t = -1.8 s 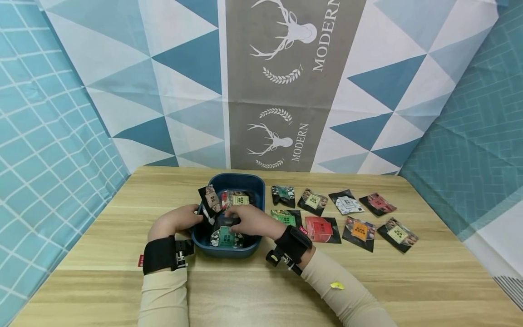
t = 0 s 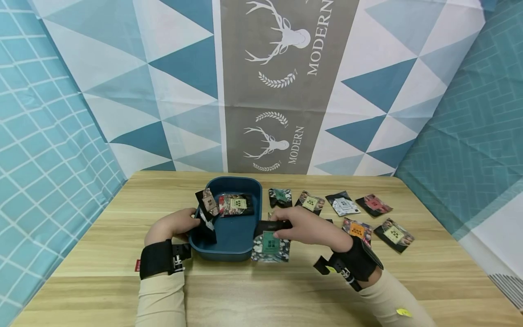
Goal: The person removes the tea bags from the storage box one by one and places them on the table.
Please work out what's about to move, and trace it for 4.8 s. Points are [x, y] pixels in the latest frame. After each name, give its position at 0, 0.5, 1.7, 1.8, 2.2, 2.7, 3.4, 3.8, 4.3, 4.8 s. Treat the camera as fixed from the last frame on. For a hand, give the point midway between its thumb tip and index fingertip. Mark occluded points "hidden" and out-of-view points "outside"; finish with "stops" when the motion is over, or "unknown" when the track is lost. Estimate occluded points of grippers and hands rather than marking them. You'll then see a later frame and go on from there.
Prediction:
dark green label tea bag: [271, 243] [286, 261] [287, 268] stops
right hand: [268, 237] [283, 254] [281, 249] [279, 243] [254, 224] [231, 212] [227, 209] [227, 209] [227, 206] [226, 200]

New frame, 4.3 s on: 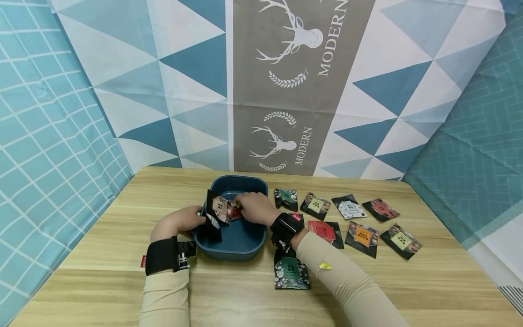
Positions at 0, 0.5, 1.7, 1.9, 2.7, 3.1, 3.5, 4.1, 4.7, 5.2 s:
pale yellow label tea bag: [237, 203] [238, 198] [314, 254] [320, 263] [326, 267] [326, 269] [328, 274] [328, 278] [333, 285] [333, 285]
right hand: [232, 205] [232, 200] [308, 255] [320, 265] [326, 274] [324, 273] [323, 281] [319, 279] [285, 249] [248, 229]

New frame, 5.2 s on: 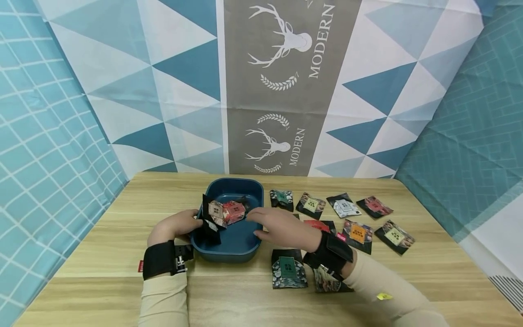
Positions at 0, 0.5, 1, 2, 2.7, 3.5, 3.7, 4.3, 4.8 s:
red label tea bag: [235, 211] [231, 212] [231, 214] [232, 215] [230, 213] [237, 220] [242, 223] [266, 229] [304, 234]
right hand: [244, 229] [229, 218] [227, 219] [226, 217] [226, 212] [232, 222] [239, 223] [262, 230] [300, 236]

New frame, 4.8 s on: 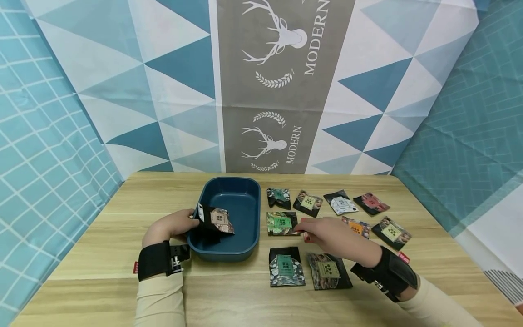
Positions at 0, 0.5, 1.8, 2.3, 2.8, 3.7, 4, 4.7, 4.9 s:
red label tea bag: [301, 233] [350, 217] [404, 216] [403, 216] [415, 223] stops
right hand: [297, 234] [350, 219] [406, 219] [399, 221] [368, 209] [304, 209] [286, 210] [226, 220] [220, 222]

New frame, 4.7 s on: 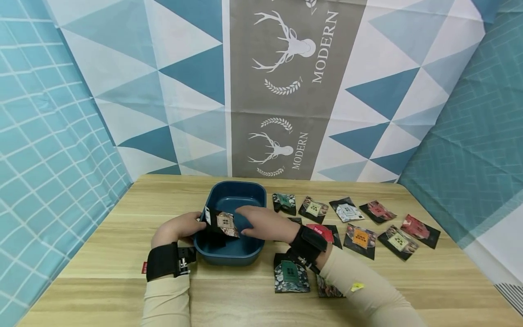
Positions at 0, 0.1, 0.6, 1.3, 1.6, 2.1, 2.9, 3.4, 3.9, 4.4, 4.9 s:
beige label tea bag: [225, 223] [225, 223] [223, 223] [225, 225] [229, 221] [240, 214] [288, 230] [335, 251] [372, 263] [384, 274] [385, 283]
right hand: [233, 223] [226, 225] [220, 226] [227, 220] [231, 217] [241, 212] [296, 228] [342, 249] [382, 266] [396, 280] [393, 295]

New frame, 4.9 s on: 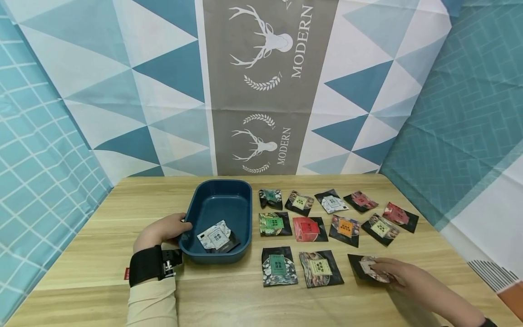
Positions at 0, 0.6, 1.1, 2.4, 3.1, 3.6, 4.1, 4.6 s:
white label tea bag: [217, 237] [217, 237] [217, 237] [211, 238] [212, 236] [214, 236] [227, 226] [250, 216]
right hand: [377, 281] [359, 267] [296, 246] [207, 237] [207, 234] [209, 234] [220, 222] [244, 213]

